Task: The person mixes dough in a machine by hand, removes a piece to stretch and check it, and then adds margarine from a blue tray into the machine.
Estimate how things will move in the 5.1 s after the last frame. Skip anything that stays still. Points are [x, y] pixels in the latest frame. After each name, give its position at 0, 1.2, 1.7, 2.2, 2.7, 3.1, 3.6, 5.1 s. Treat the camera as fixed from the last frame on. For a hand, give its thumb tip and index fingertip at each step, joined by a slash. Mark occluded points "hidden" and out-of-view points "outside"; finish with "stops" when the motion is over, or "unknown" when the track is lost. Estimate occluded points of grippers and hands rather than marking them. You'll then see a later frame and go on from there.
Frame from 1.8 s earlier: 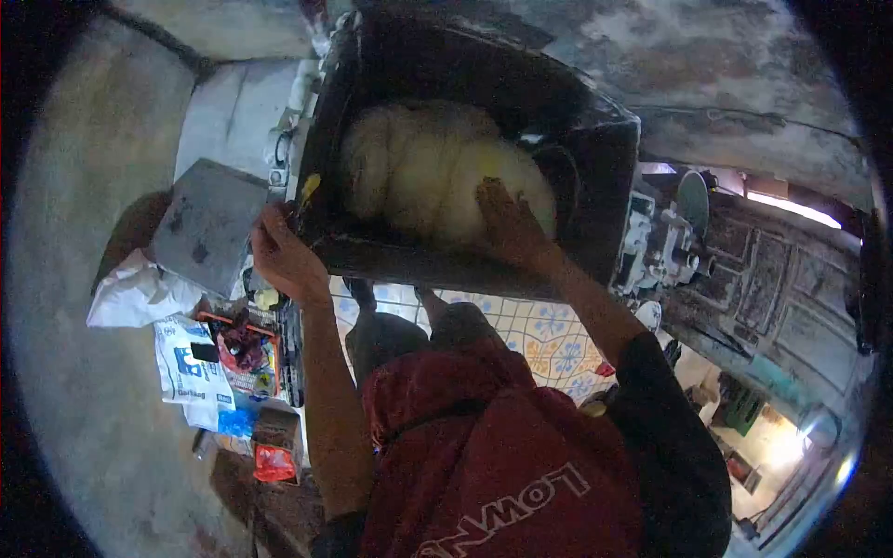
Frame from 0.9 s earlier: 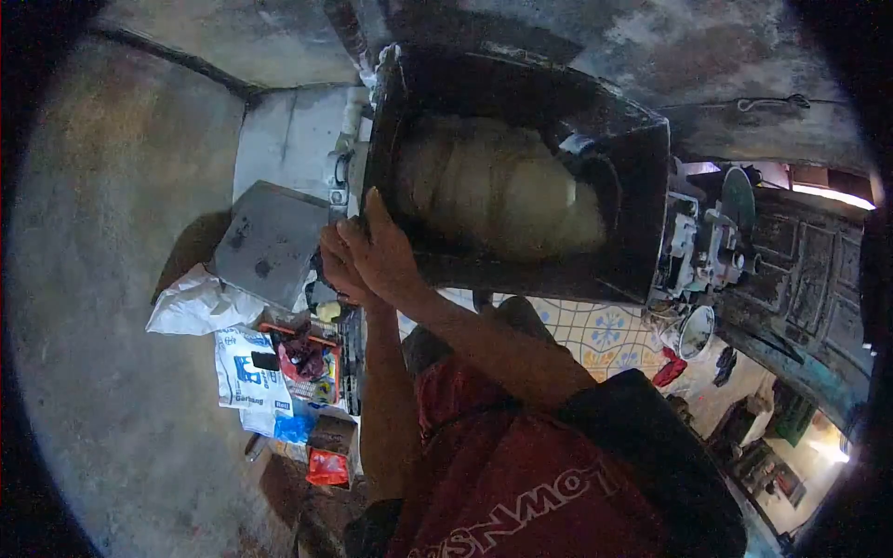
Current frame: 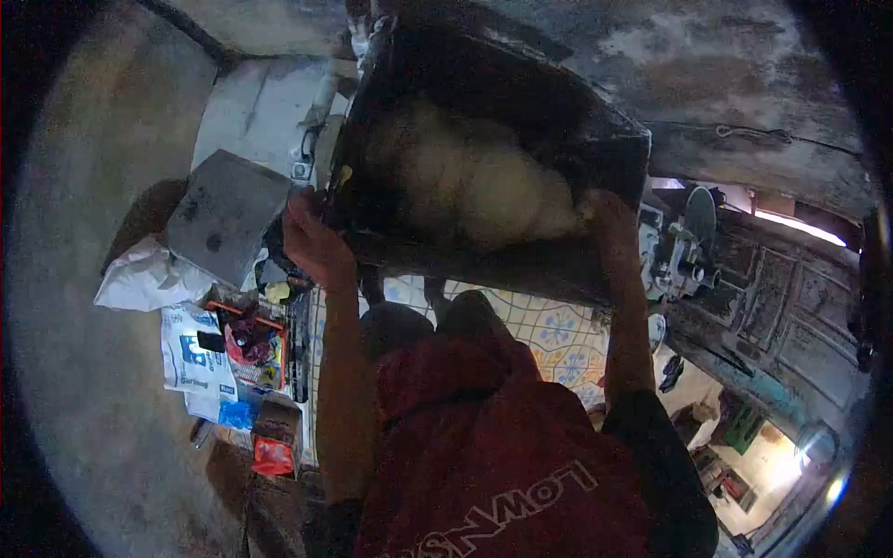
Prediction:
small yellow margarine lump: [343, 174] [343, 174] [343, 174] [343, 174] [343, 174] [343, 174] [343, 174] [612, 208]
right hand: [593, 206]/[592, 195] [527, 193]/[530, 180] [526, 184]/[533, 170] [432, 212]/[446, 182] [608, 184]/[609, 178] [583, 189]/[590, 176] [502, 194]/[509, 162] [618, 203]/[613, 193]

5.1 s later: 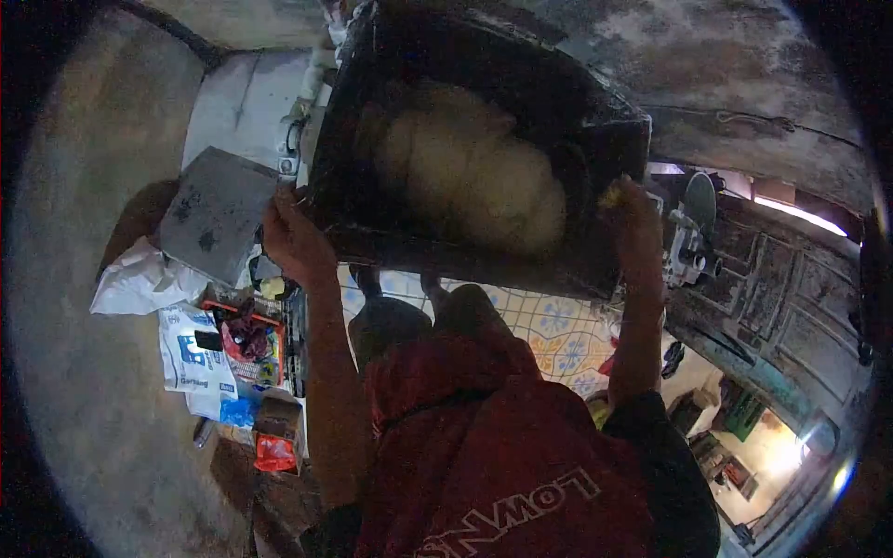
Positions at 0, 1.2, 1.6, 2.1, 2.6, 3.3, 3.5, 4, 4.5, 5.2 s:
large pale dough mass: [463, 170] [487, 157] [467, 149] [460, 164] [456, 165] [455, 154] [460, 164] [453, 157] [471, 156] [457, 155]
left hand: [283, 191]/[295, 190] [306, 220]/[283, 224] [294, 227]/[290, 223] [292, 222]/[291, 222] [289, 221]/[290, 218] [292, 221]/[290, 217] [292, 216]/[291, 214] [293, 221]/[291, 219] [290, 236]/[293, 211] [306, 247]/[284, 217]
right hand: [617, 192]/[612, 181] [593, 194]/[595, 185] [555, 182]/[559, 165] [559, 176]/[561, 161] [511, 201]/[510, 174] [570, 162]/[570, 152] [543, 152]/[549, 138] [394, 162]/[408, 128] [412, 131]/[401, 136] [509, 116]/[474, 106]

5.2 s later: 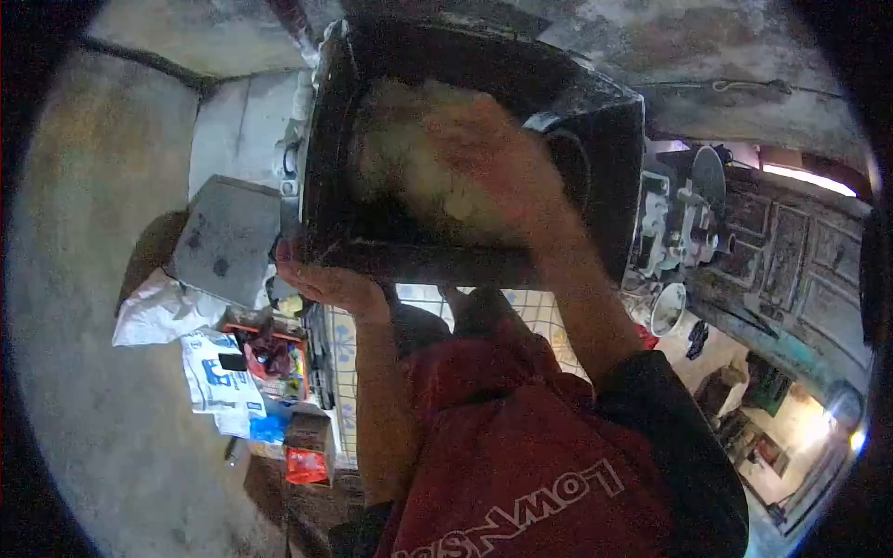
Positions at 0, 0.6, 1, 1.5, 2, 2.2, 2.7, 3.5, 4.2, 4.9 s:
left hand: [304, 271]/[284, 243] [285, 251]/[284, 240] stops
right hand: [486, 118]/[451, 112] [498, 128]/[517, 89] [537, 187]/[524, 194] [530, 132]/[515, 128] [588, 118]/[589, 117] [594, 95]/[592, 85] [538, 211]/[526, 187] [480, 206]/[474, 174] [494, 171]/[485, 171] [537, 118]/[545, 83]

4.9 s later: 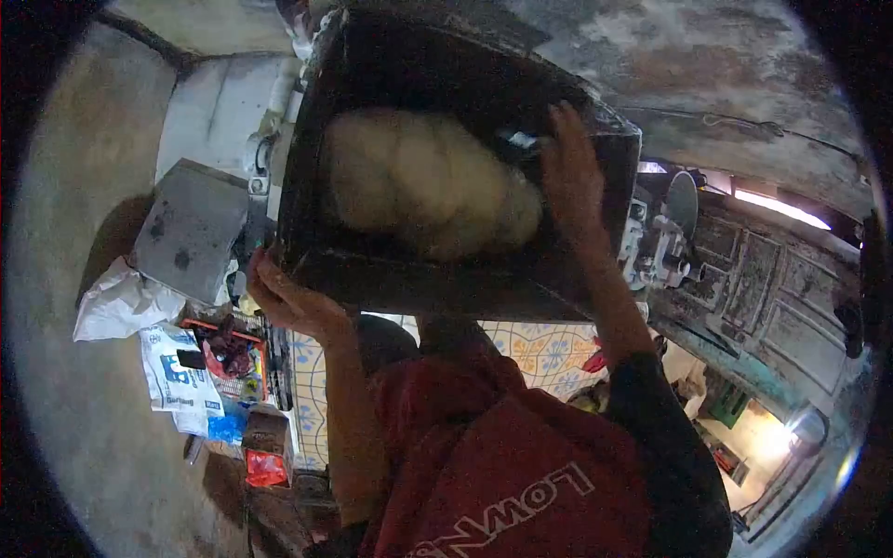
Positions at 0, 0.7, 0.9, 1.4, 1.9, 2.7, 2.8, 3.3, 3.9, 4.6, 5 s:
large pale dough mass: [430, 181] [438, 194] [433, 180] [437, 189] [425, 170] [420, 170] [421, 168] [416, 199] [455, 193] [423, 178] [419, 188]
right hand: [540, 146]/[554, 110] [555, 205]/[560, 203] [556, 213]/[557, 196] [531, 251]/[521, 230] [467, 238]/[449, 224] [463, 246]/[445, 233] [447, 220]/[426, 212] [534, 249]/[524, 219] [548, 219]/[548, 207] [518, 219]/[520, 209] [509, 247]/[497, 227]

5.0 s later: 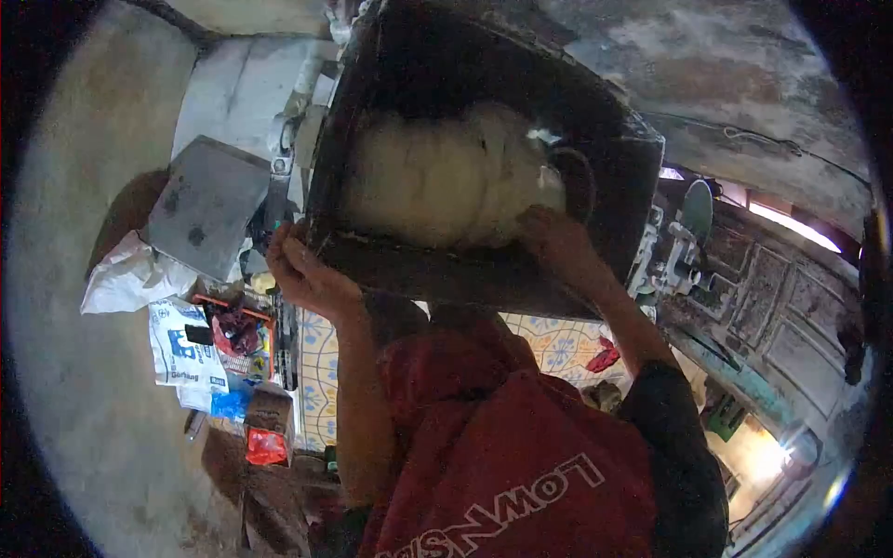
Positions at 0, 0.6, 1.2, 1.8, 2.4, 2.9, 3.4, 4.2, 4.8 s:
large pale dough mass: [446, 179] [451, 180] [456, 166] [463, 181] [471, 181] [463, 158] [459, 182] [502, 186] [502, 186]
small torn piece of dough: hidden hidden hidden hidden hidden hidden [498, 207] [689, 226] hidden
right hand: [530, 242]/[519, 223] [495, 192]/[473, 182] [577, 230]/[578, 218] [549, 256]/[546, 234] [552, 228]/[551, 204] [482, 246]/[458, 235] [503, 213]/[491, 191] [640, 206]/[659, 181] [634, 260]/[627, 260]

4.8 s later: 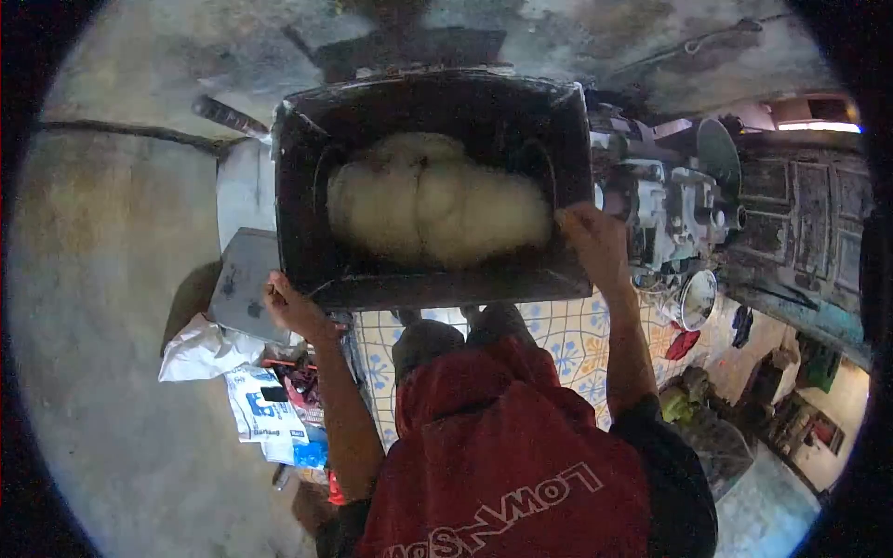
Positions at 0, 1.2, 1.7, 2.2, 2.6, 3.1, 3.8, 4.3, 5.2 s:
large pale dough mass: [435, 204] [418, 203] [411, 201] [404, 201] [401, 201] [394, 204] [397, 212] [414, 194] [408, 204]
left hand: [275, 278]/[281, 277] [270, 289]/[270, 276] [272, 286]/[270, 276] [270, 285]/[271, 278] [269, 285]/[269, 277] [269, 283]/[273, 275] [267, 287]/[265, 273] stops
right hand: [565, 216]/[565, 220] [508, 218]/[515, 206] [494, 218]/[497, 205] [494, 225]/[482, 202] [470, 186]/[470, 168] [480, 235]/[464, 221] [500, 254]/[486, 228] [587, 207]/[584, 196] [515, 245]/[518, 235]

